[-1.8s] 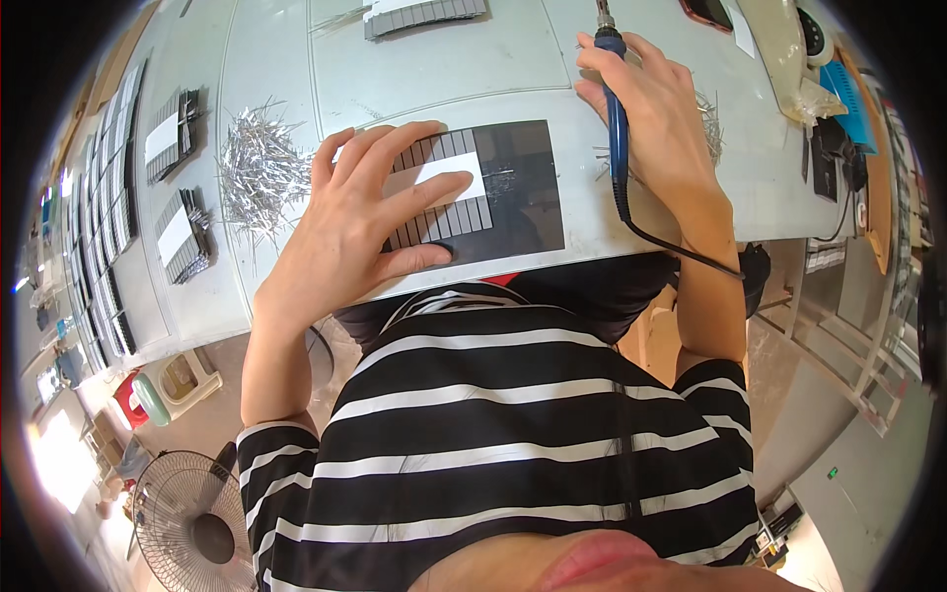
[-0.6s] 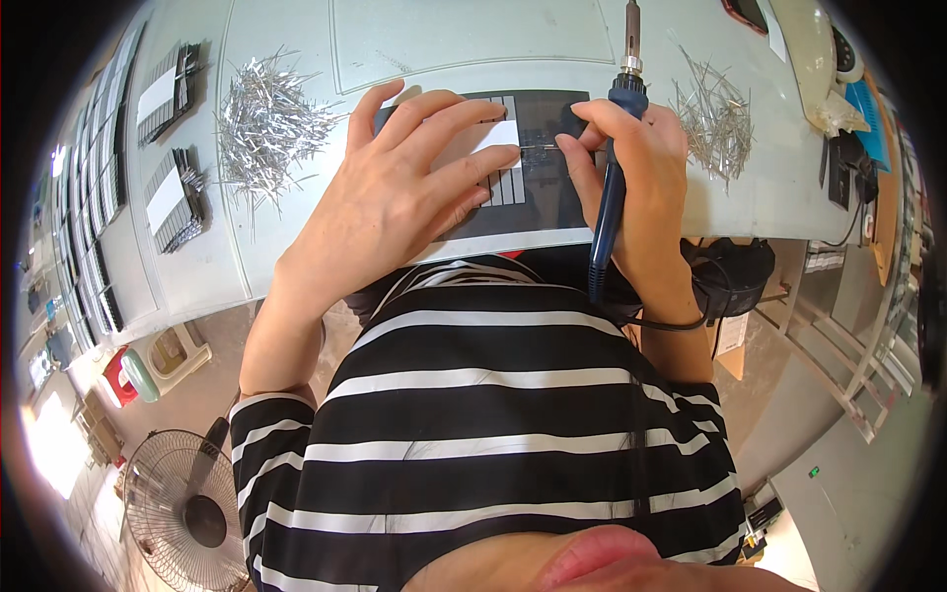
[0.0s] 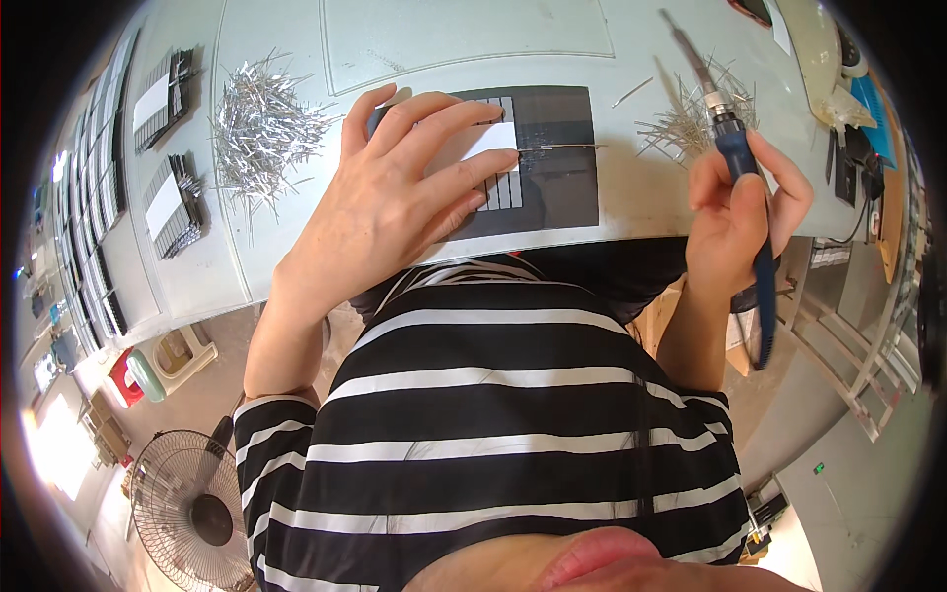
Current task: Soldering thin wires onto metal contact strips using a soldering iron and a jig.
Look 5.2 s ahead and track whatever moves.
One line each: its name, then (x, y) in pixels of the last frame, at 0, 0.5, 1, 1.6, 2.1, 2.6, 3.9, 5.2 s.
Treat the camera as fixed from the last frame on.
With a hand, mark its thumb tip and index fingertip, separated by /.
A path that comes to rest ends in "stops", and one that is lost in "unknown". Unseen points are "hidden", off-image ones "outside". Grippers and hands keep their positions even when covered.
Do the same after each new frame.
blue soldering iron: (735, 151) (710, 182) (698, 181) (686, 176) (688, 155) (710, 153) (592, 149) (540, 137)
thin metal wire: hidden hidden hidden hidden hidden hidden (397, 167) (372, 172)
left hand: (466, 192)/(507, 160) (466, 192)/(509, 156) (466, 191)/(509, 161) (468, 194)/(509, 163) (470, 193)/(507, 162) (458, 193)/(495, 156) (421, 225)/(402, 168) (342, 208)/(316, 177)
right hand: (744, 178)/(751, 127) (720, 160)/(727, 172) (708, 163)/(717, 178) (684, 156)/(703, 178) (684, 120)/(712, 161) (728, 121)/(739, 157) (586, 114)/(618, 146) (528, 95)/(577, 133)

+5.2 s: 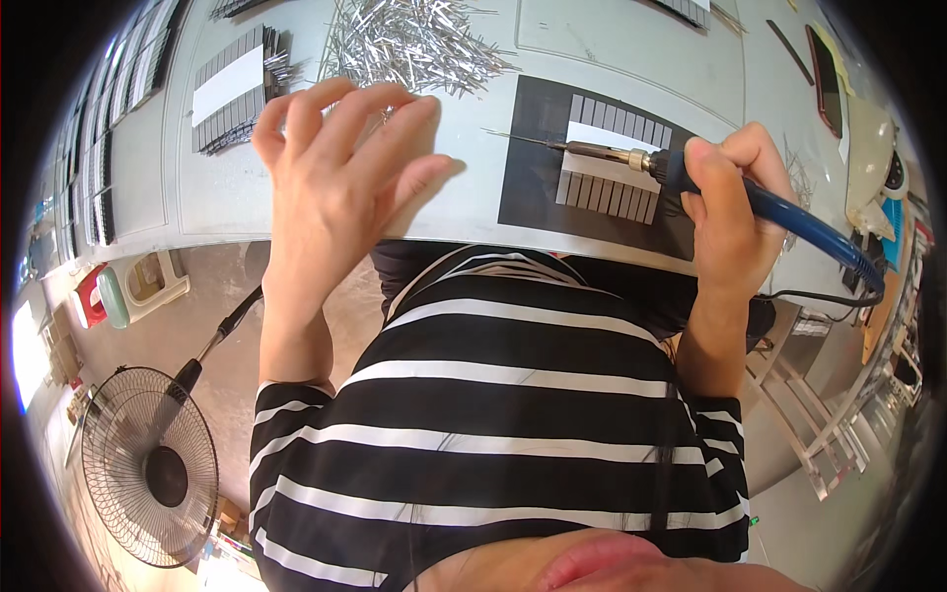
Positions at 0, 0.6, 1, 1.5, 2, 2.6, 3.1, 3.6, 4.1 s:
blue soldering iron: (685, 173) (729, 178) (775, 209) (781, 225) (786, 229) (776, 226) (812, 235) (802, 239) (781, 180)
striped solar cell with white label: (613, 160) (613, 160) (611, 161) (591, 196) outside outside outside stops
striped solar cell with white label: (229, 86) (229, 86) (229, 86) (229, 86) (229, 86) (229, 86) (229, 88) (226, 83) (208, 65)
thin metal wire: (685, 184) (685, 184) (687, 184) (670, 229) (733, 19) (723, 15) hidden hidden hidden
left hand: (443, 159)/(432, 115) (392, 119)/(420, 83) (594, 235)/(647, 136) (555, 249)/(638, 178) (609, 53)/outside (602, 6)/outside (235, 119)/(249, 13) (218, 137)/(226, 26) (218, 118)/(218, 12)
right hand: (691, 137)/(714, 183) (741, 151)/(747, 186) (798, 200)/(790, 224) (800, 218)/(791, 236) (805, 231)/(796, 246) (792, 227)/(786, 225) (812, 257)/(821, 206) (775, 222)/(790, 213) (732, 157)/(764, 157)

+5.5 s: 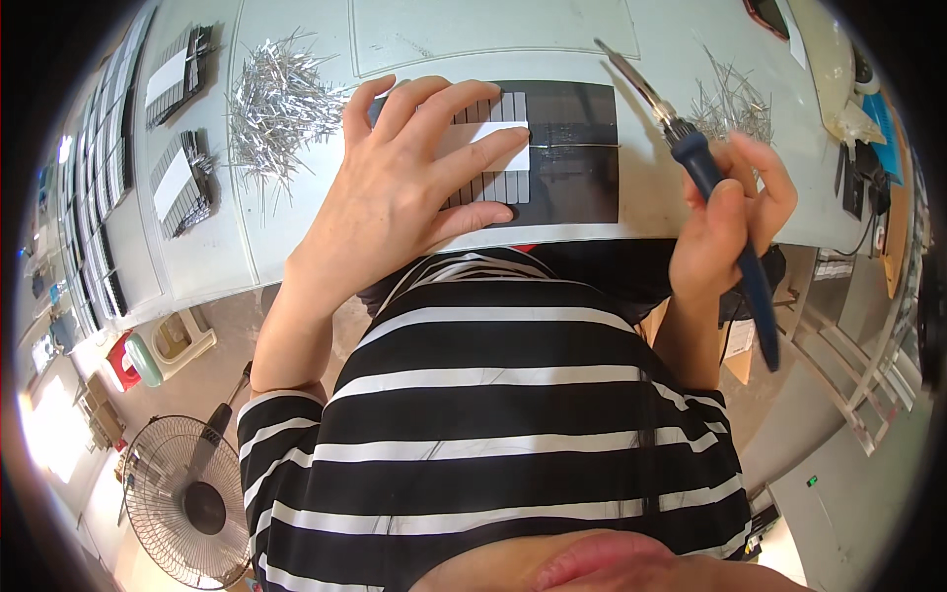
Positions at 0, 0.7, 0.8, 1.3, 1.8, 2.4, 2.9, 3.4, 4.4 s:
blue soldering iron: (701, 166) (716, 188) (715, 193) (697, 195) (684, 185) (691, 184) (687, 182) (686, 165) (717, 173)
left hand: (501, 218)/(514, 138) (517, 223)/(527, 134) (519, 223)/(527, 134) (520, 224)/(528, 132) (519, 223)/(527, 130) (517, 221)/(526, 135) (519, 224)/(524, 145) (518, 216)/(525, 141) (378, 226)/(353, 174)
right hand: (719, 180)/(723, 129) (720, 171)/(743, 186) (725, 177)/(739, 197) (698, 174)/(728, 202) (683, 163)/(715, 191) (690, 162)/(722, 191) (686, 163)/(717, 185) (682, 145)/(715, 169) (732, 146)/(746, 176)

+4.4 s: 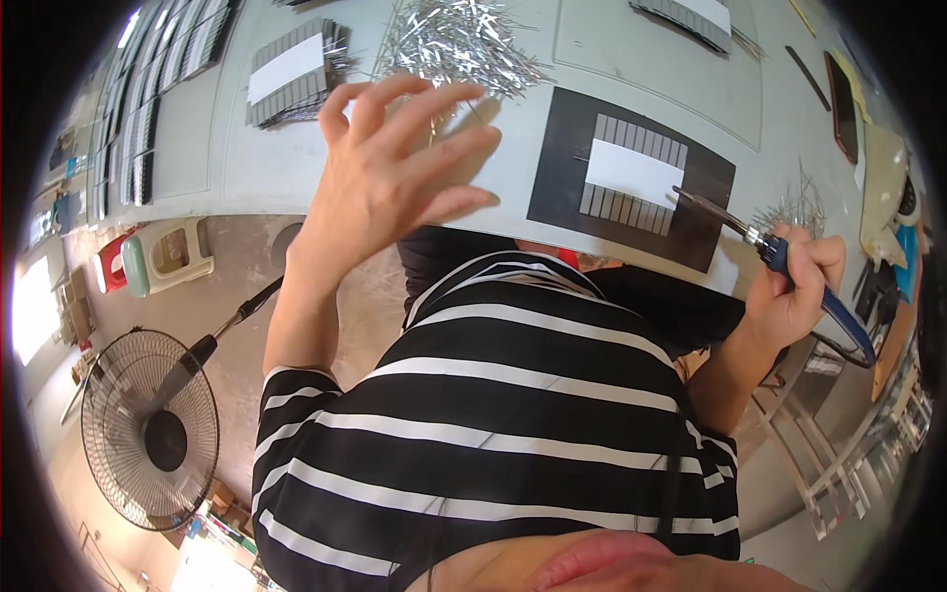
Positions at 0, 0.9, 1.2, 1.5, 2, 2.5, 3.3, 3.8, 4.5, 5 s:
blue soldering iron: (780, 256) (763, 241) (751, 233) (733, 223) (728, 221) (715, 216) (694, 211) (691, 207) (688, 198) (792, 236)
left hand: (490, 200)/(487, 141) (551, 246)/(533, 161) (551, 247)/(532, 157) (553, 248)/(533, 159) (551, 244)/(526, 158) (556, 250)/(534, 159) (559, 252)/(536, 160) (559, 257)/(542, 157) (545, 235)/(525, 136) (557, 231)/(569, 107)
right hand: (798, 240)/(800, 265) (784, 223)/(790, 251) (769, 213)/(779, 241) (737, 204)/(759, 229) (726, 201)/(752, 226) (713, 199)/(741, 221) (690, 193)/(720, 215) (689, 193)/(718, 213) (676, 183)/(704, 201) (823, 265)/(812, 218)

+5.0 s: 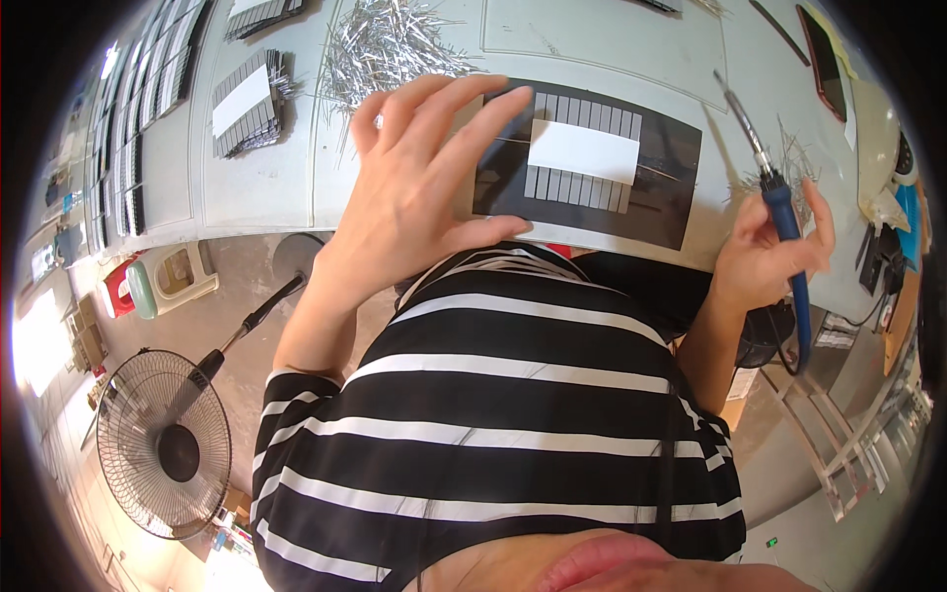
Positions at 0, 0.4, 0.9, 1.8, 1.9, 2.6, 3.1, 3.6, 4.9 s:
blue soldering iron: (780, 204) (798, 207) (804, 212) (801, 211) (801, 214) (787, 217) (808, 217) (805, 221) (705, 167)
striped solar cell with white label: (583, 152) (582, 154) (587, 170) (569, 146) (592, 92) outside stops
striped solar cell with white label: (243, 99) (243, 99) (243, 99) (243, 99) (243, 99) (243, 99) (243, 102) (234, 85) (578, 152)
thin metal wire: (661, 173) (665, 177) (669, 192) (653, 176) (675, 127) outside hidden hidden hidden
left hand: (520, 223)/(512, 94) (542, 215)/(580, 89) (548, 229)/(581, 92) (537, 209)/(633, 89) (552, 151)/(665, 43) outside (260, 138)/(254, 41) (252, 128)/(229, 35) (562, 206)/(598, 156)
right hand: (817, 234)/(802, 183) (790, 227)/(813, 189) (776, 226)/(803, 187) (780, 236)/(805, 200) (778, 239)/(803, 202) (744, 241)/(778, 205) (801, 228)/(805, 195) (781, 215)/(801, 193) (664, 170)/(677, 141)

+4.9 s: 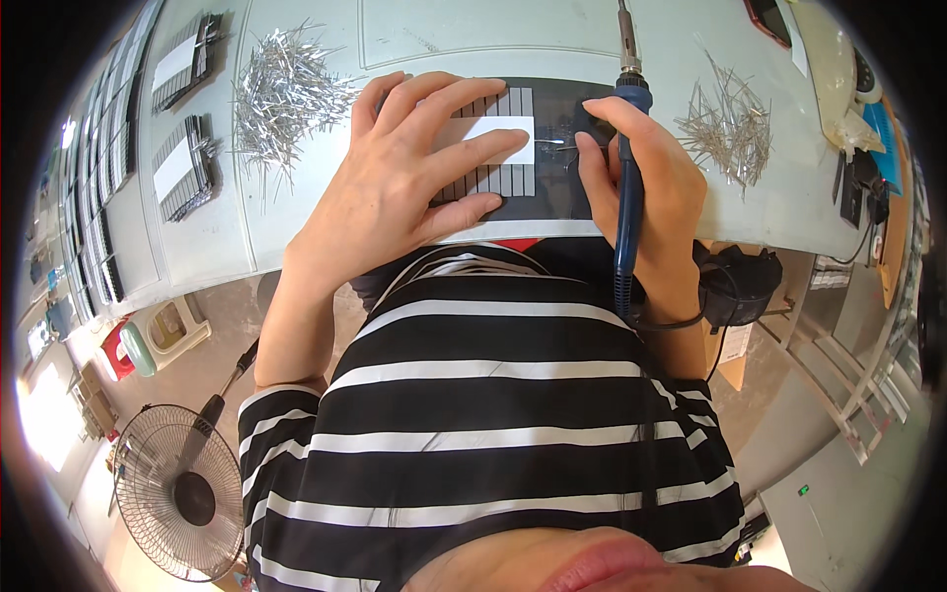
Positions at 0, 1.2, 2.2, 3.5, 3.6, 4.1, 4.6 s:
blue soldering iron: (632, 126) (613, 140) (628, 128) (636, 108) (632, 111) (615, 114) (640, 114)
striped solar cell with white label: (482, 144) (481, 145) (469, 128) (477, 144) (482, 143) stops
left hand: (488, 200)/(514, 141) (486, 204)/(501, 149) (547, 178)/(566, 140) (497, 158)/(506, 127) (500, 165)/(514, 136) stops
right hand: (591, 139)/(591, 105) (577, 158)/(584, 130) (590, 145)/(600, 117) (592, 130)/(599, 96) (589, 134)/(593, 100) (580, 126)/(577, 97) (597, 130)/(599, 95)

